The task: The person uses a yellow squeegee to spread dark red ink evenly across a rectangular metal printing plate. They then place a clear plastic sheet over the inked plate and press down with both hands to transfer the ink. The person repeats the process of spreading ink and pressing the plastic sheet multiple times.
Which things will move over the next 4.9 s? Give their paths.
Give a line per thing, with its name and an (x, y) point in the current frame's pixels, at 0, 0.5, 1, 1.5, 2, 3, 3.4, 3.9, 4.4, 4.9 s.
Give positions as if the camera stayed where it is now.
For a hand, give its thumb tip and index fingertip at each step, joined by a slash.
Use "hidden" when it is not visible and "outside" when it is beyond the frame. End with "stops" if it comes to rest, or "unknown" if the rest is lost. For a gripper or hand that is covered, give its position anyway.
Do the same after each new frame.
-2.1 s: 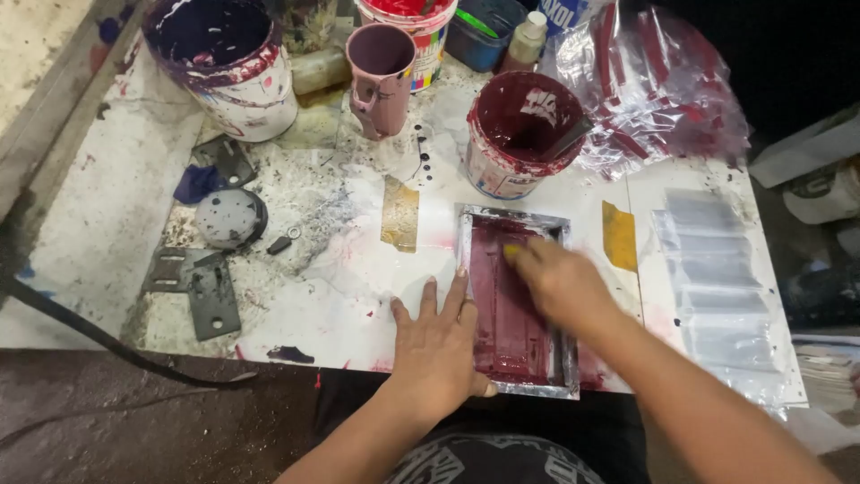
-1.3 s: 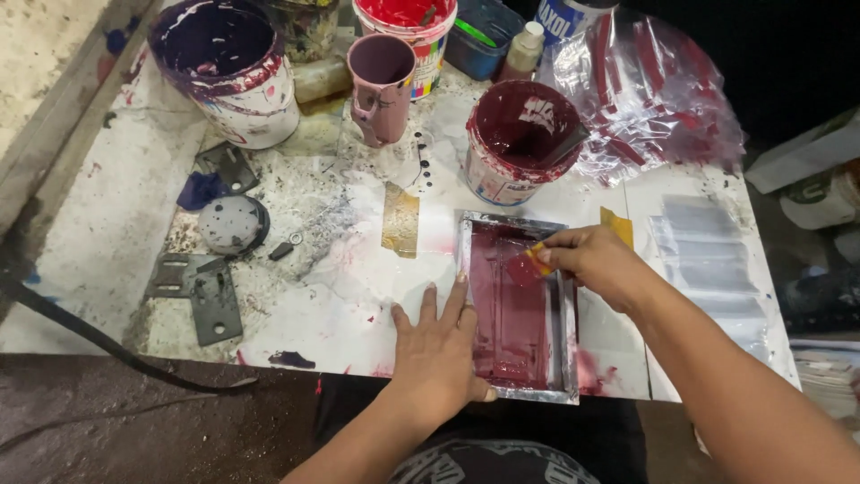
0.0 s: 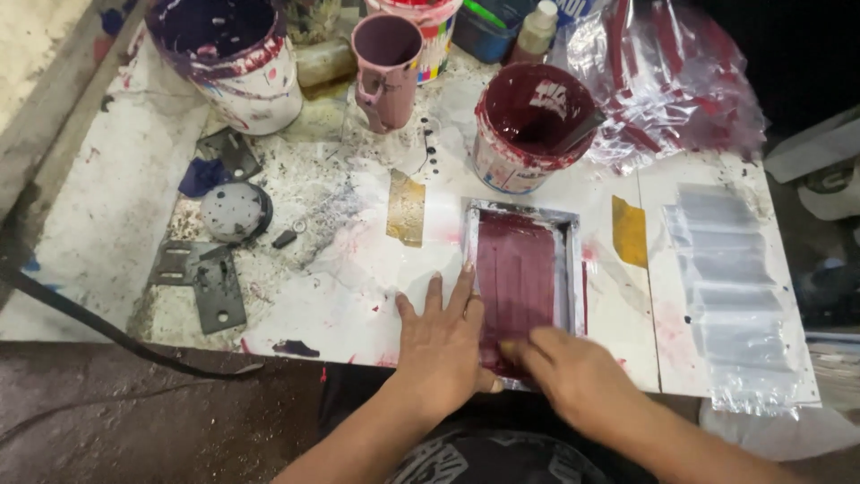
small yellow squeegee: (508, 350) (525, 225) (512, 347) (530, 338) (521, 315) (507, 222) (516, 361) (529, 272) (521, 254) (520, 368)
right hand: (525, 367)/(511, 347) (540, 229)/(539, 229) (526, 372)/(514, 352) (561, 352)/(545, 333) (536, 315)/(529, 306) (516, 227)/(519, 224) (531, 382)/(522, 369) (542, 260)/(544, 265) (533, 269)/(518, 247) (541, 383)/(532, 373)

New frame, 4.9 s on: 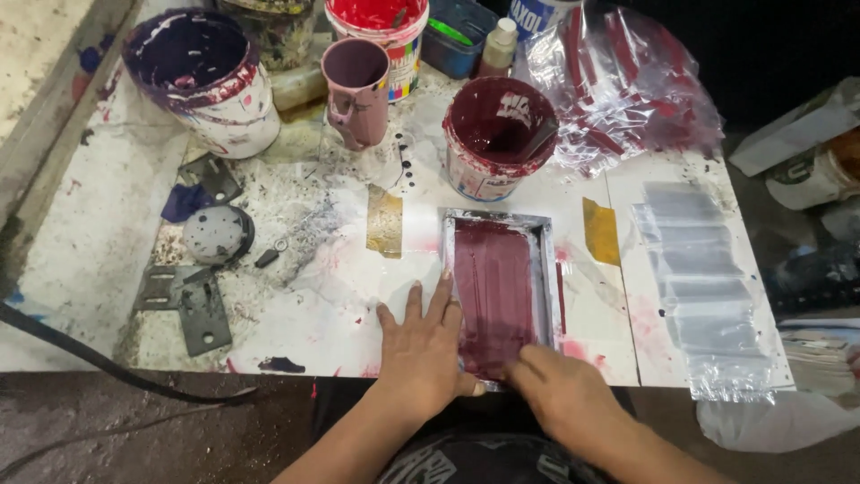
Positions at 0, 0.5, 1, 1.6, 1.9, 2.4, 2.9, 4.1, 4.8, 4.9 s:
small yellow squeegee: (500, 370) (487, 228) (495, 221) (501, 365) (508, 285) (501, 318) (505, 370) (508, 377) (496, 377) (491, 379)
left hand: (481, 390)/(455, 310) (481, 389)/(453, 308) (483, 390)/(454, 310) (482, 388)/(453, 309) (483, 389)/(454, 313) (482, 389)/(453, 308) (480, 387)/(452, 305) (452, 303)/(435, 310) (436, 296)/(428, 313) (428, 297)/(421, 314)
right hand: (521, 382)/(512, 374) (500, 227)/(495, 224) (506, 220)/(498, 217) (514, 392)/(501, 370) (518, 280)/(524, 276) (524, 345)/(500, 313) (507, 391)/(511, 381) (626, 334)/(619, 313) stops

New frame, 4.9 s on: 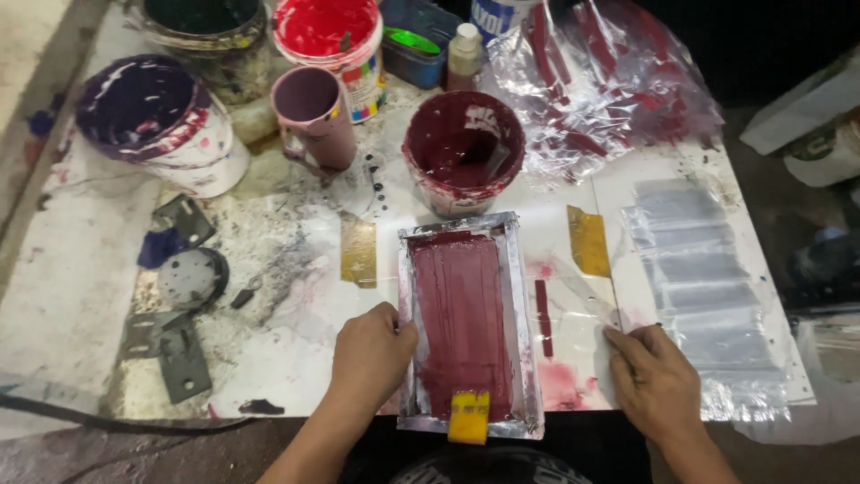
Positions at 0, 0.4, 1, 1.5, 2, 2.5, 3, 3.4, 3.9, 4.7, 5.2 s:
small yellow squeegee: (469, 413) (354, 407) (241, 372) (269, 393) (374, 406) (411, 407) stops
rectangular metal printing frame with red ink: (466, 325) (348, 322) (245, 292) (274, 312) (365, 322) (401, 320) (402, 320) (404, 320) stops
left hand: (403, 328)/(397, 346) (285, 329)/(287, 340) (175, 298)/(178, 304) (213, 316)/(212, 333) (311, 333)/(304, 344) (342, 329)/(332, 344) (348, 328)/(336, 345) (352, 328)/(340, 343) stops
right hand: (616, 349)/(608, 329) (623, 350)/(613, 325) (638, 347)/(625, 323) (638, 342)/(634, 323) (503, 412)/(493, 389) (488, 427)/(479, 399) (489, 428)/(479, 399) (489, 427)/(478, 397) (490, 430)/(481, 402) stops

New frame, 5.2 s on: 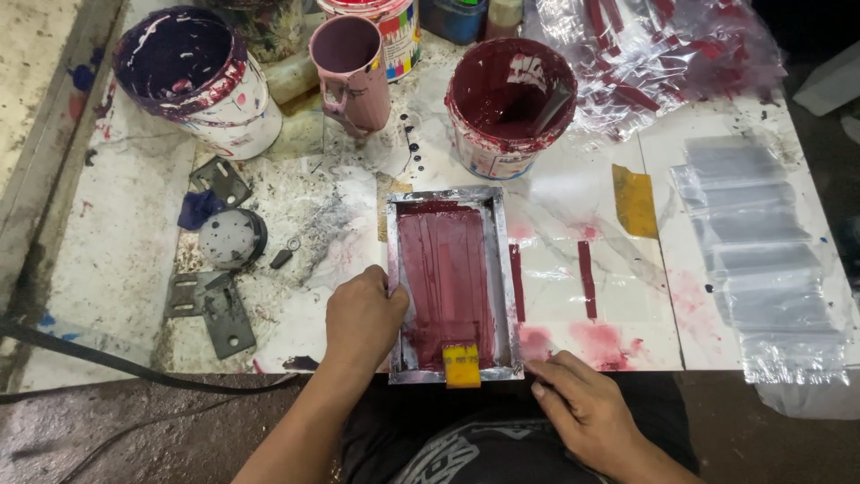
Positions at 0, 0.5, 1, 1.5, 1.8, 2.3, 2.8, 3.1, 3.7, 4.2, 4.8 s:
small yellow squeegee: (461, 363) (461, 363) (461, 363) (461, 363) (461, 363) (449, 354) (457, 337) (449, 289) (448, 229) (447, 240) (442, 207)
left hand: (395, 291)/(384, 305) (396, 290)/(383, 305) (396, 290)/(383, 305) (404, 289)/(386, 297) (407, 324)/(372, 282) (440, 372)/(401, 294) (439, 380)/(403, 297) (437, 380)/(402, 297) stops
right hand: (537, 386)/(528, 362) (537, 385)/(528, 361) (537, 385)/(528, 361) (532, 384)/(521, 357) (529, 387)/(523, 363) (456, 361)/(457, 352) (475, 337)/(474, 342) (448, 283)/(447, 289) (452, 228)/(456, 216) (453, 241)/(460, 238) (447, 204)/(458, 204)

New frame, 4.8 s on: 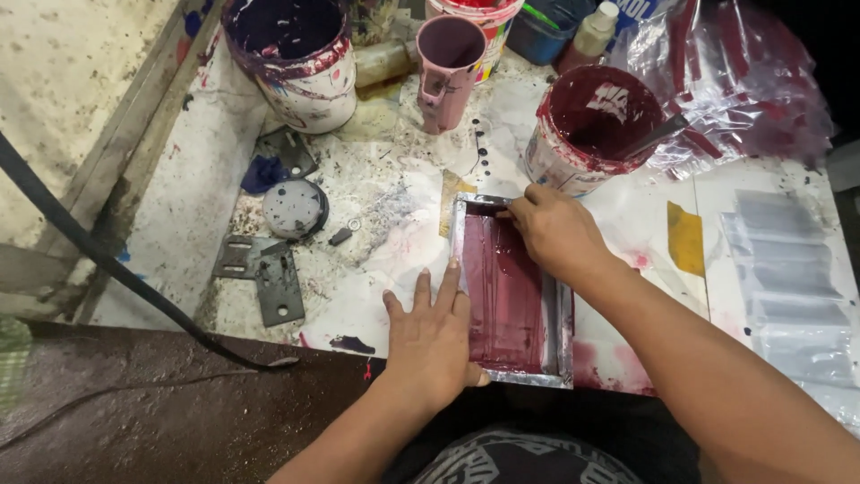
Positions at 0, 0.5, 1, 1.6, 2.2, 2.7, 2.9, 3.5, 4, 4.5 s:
small yellow squeegee: (508, 215) (506, 218) (497, 342) (479, 216) (514, 260) (500, 274) (499, 362) (510, 250) (515, 243) (525, 229)
right hand: (514, 213)/(525, 216) (512, 221)/(519, 223) (509, 364)/(498, 349) (480, 212)/(497, 221) (525, 253)/(530, 249) (516, 278)/(500, 262) (519, 375)/(512, 368) (519, 244)/(530, 253) (520, 239)/(526, 248) (528, 233)/(535, 234)

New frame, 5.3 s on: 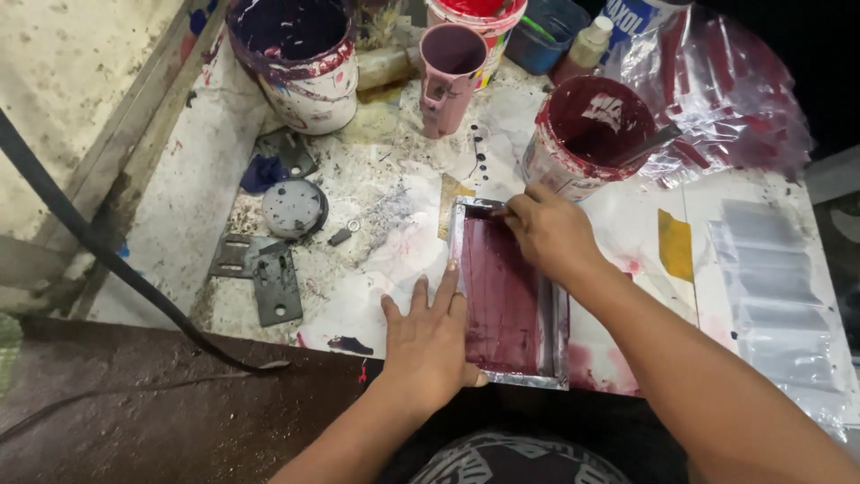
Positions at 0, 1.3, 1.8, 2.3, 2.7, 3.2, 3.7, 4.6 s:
small yellow squeegee: (503, 214) (510, 236) (510, 222) (496, 232) (511, 355) (512, 233) (496, 230) (506, 353)
right hand: (510, 216)/(514, 214) (514, 236)/(517, 224) (518, 225)/(520, 209) (491, 234)/(516, 242) (515, 350)/(530, 355) (519, 233)/(518, 222) (505, 229)/(507, 223) (530, 361)/(526, 363)

